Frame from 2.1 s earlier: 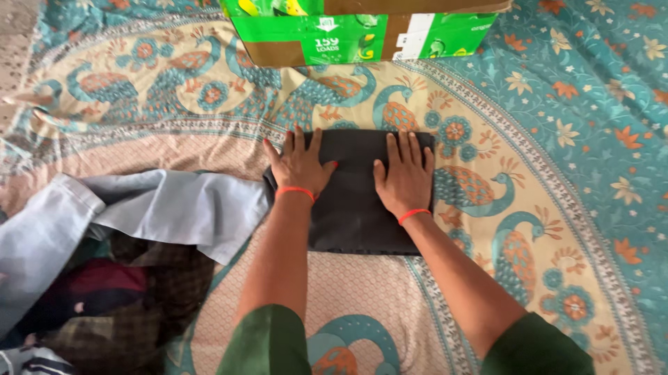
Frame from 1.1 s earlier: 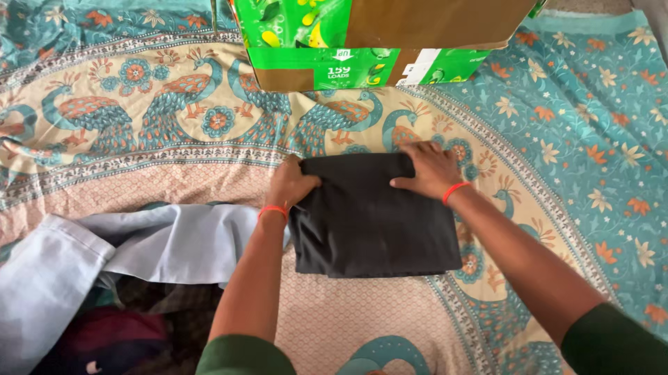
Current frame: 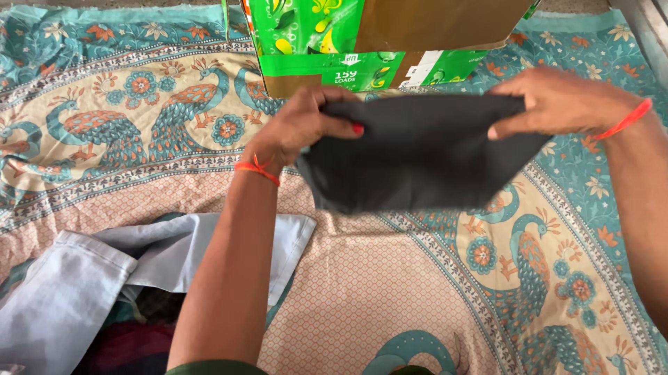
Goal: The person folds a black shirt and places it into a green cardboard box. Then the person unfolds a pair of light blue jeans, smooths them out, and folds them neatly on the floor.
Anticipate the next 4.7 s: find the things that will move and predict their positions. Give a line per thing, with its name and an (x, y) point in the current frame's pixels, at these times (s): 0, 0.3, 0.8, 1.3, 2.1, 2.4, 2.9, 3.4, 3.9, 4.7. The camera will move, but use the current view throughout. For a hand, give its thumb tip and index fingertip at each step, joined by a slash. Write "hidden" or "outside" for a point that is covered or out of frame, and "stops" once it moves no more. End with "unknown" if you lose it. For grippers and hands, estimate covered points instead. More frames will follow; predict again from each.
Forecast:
folded black trousers: (417, 151) (408, 99) (383, 174) (389, 174) (389, 175) (386, 176) (390, 183) (392, 184) stops
left hand: (356, 136)/(361, 110) (345, 123)/(347, 97) (336, 239)/(348, 218) (392, 177)/(372, 136) (389, 177)/(372, 135) (383, 176)/(369, 136) (346, 175)/(304, 164) (338, 177)/(316, 187) (353, 185)/(327, 184) (351, 182)/(335, 175)
right hand: (499, 138)/(495, 119) (482, 121)/(475, 99) (448, 229)/(430, 207) (391, 161)/(403, 130) (388, 179)/(400, 147) (426, 167)/(449, 139) (438, 187)/(451, 153) (446, 172)/(445, 174) (443, 183)/(452, 168) (443, 178)/(440, 161)

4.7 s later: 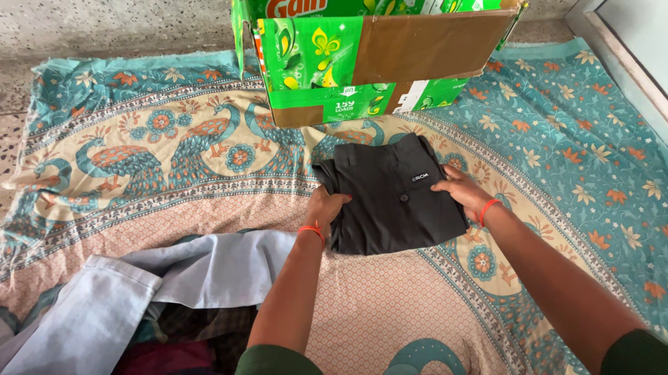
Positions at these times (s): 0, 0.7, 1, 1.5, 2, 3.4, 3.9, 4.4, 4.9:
folded black trousers: (390, 196) (393, 201) (393, 190) (383, 163) (389, 68) outside outside outside outside
left hand: (348, 198)/(333, 193) (345, 197)/(325, 183) (332, 181)/(313, 163) (310, 145)/(279, 114) (306, 60)/(276, 26) outside (283, 0)/outside outside outside
right hand: (434, 189)/(429, 174) (435, 189)/(435, 167) (444, 172)/(436, 151) (447, 147)/(438, 118) (472, 77)/(465, 41) outside outside outside outside

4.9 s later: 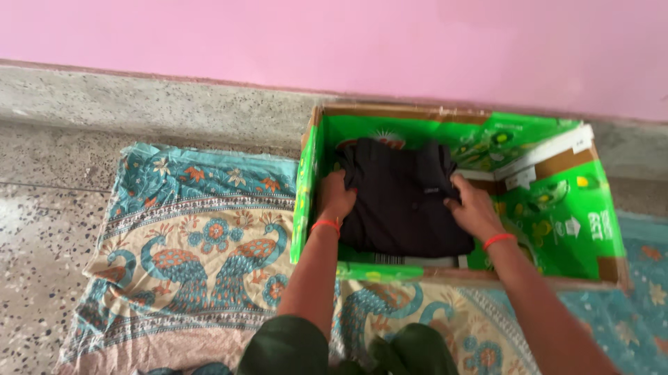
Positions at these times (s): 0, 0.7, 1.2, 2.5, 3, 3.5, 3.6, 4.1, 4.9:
folded black trousers: (402, 200) (383, 211) (386, 230) stops
left hand: (355, 192)/(348, 177) (344, 203)/(340, 171) (364, 258)/(364, 199) (366, 249)/(367, 201) (379, 215)/(373, 175) (402, 277)/(363, 234) (404, 279)/(363, 237) (394, 268)/(365, 227) (405, 279)/(373, 233)
right hand: (447, 205)/(452, 180) (419, 226)/(425, 204) (395, 253)/(400, 202) (412, 256)/(408, 205) (406, 225)/(433, 184) (424, 267)/(452, 230) (425, 270)/(454, 234) (432, 260)/(445, 233) (436, 274)/(448, 251)

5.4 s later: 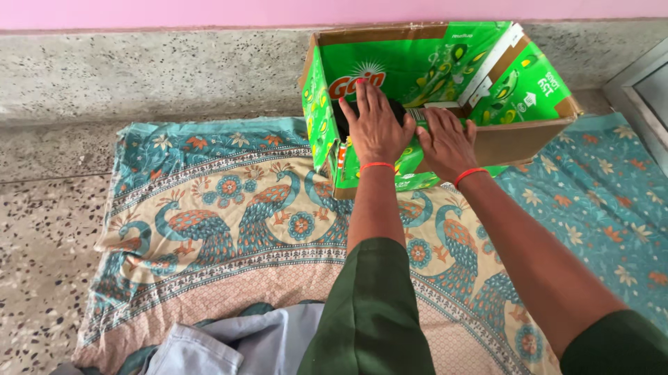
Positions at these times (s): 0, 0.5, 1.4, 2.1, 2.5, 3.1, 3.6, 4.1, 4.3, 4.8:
light blue jeans: (214, 347) (214, 347) (214, 347) (214, 347) (214, 347) (214, 347) outside (229, 316) (276, 273) (419, 234)
left hand: (408, 115)/(374, 85) (403, 136)/(380, 97) (397, 304)/(385, 266) (304, 374)/(272, 346) outside/(236, 361) outside outside (299, 308)/(285, 300) (394, 297)/(344, 262) (402, 341)/(355, 287)
right hand: (424, 131)/(428, 110) (406, 139)/(426, 109) (442, 292)/(432, 257) (375, 325)/(345, 305) (351, 335)/(322, 320) outside/(223, 371) outside/(216, 369) (292, 362)/(284, 324) (346, 288)/(345, 269) (517, 259)/(518, 245)

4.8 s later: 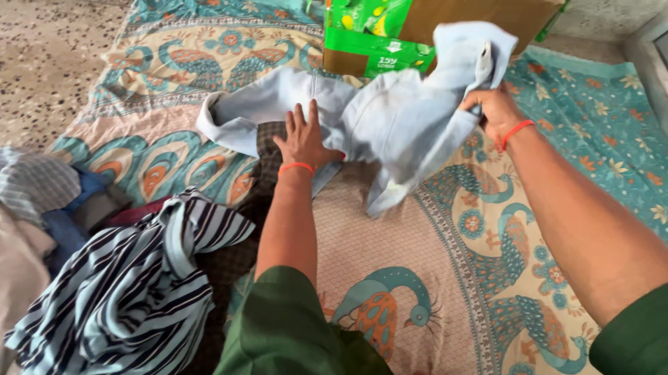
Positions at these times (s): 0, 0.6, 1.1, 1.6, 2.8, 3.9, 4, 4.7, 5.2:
light blue jeans: (391, 117) (444, 119) (441, 170) (426, 175) (435, 171) (422, 181) (419, 180) (421, 182) (409, 178)
brown checked garment: (256, 198) (256, 198) (256, 198) (256, 198) (256, 198) (256, 198) (287, 204) (258, 189) (258, 189)
left hand: (345, 158)/(311, 96) (417, 96)/(416, 95) (410, 182)/(400, 177) (356, 181)/(351, 152) (417, 115)/(418, 114) (380, 122)/(358, 129) (373, 144)/(353, 143) (392, 122)/(377, 115) (351, 151)/(348, 144)
right hand: (464, 103)/(468, 90) (497, 110)/(486, 111) (478, 125)/(474, 126) (464, 139)/(463, 141) (462, 138)/(454, 141) (413, 153)/(412, 135) (411, 150)/(415, 137) (425, 127)/(427, 134) (414, 136)/(441, 131)

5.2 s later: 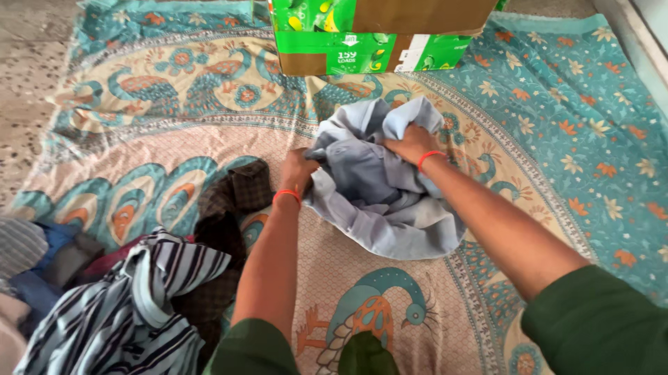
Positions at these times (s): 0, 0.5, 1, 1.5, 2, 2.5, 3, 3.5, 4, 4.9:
light blue jeans: (381, 182) (375, 192) (370, 142) (352, 164) (347, 166) (339, 158) (339, 159) (346, 163) (363, 167) (365, 167)
left hand: (316, 164)/(312, 157) (329, 166)/(323, 157) (255, 132)/(246, 123) (328, 170)/(311, 139) (324, 187)/(305, 157) (314, 179)/(297, 151) (315, 175)/(300, 148) (319, 177)/(298, 150) (320, 179)/(299, 149) (322, 209)/(301, 180)
right hand: (376, 142)/(405, 131) (376, 162)/(379, 160) (492, 91)/(498, 96) (416, 149)/(452, 109) (396, 206)/(380, 160) (395, 201)/(389, 168) (401, 190)/(420, 162) (422, 169)/(461, 139) (560, 182)/(552, 179) (420, 198)/(445, 170)

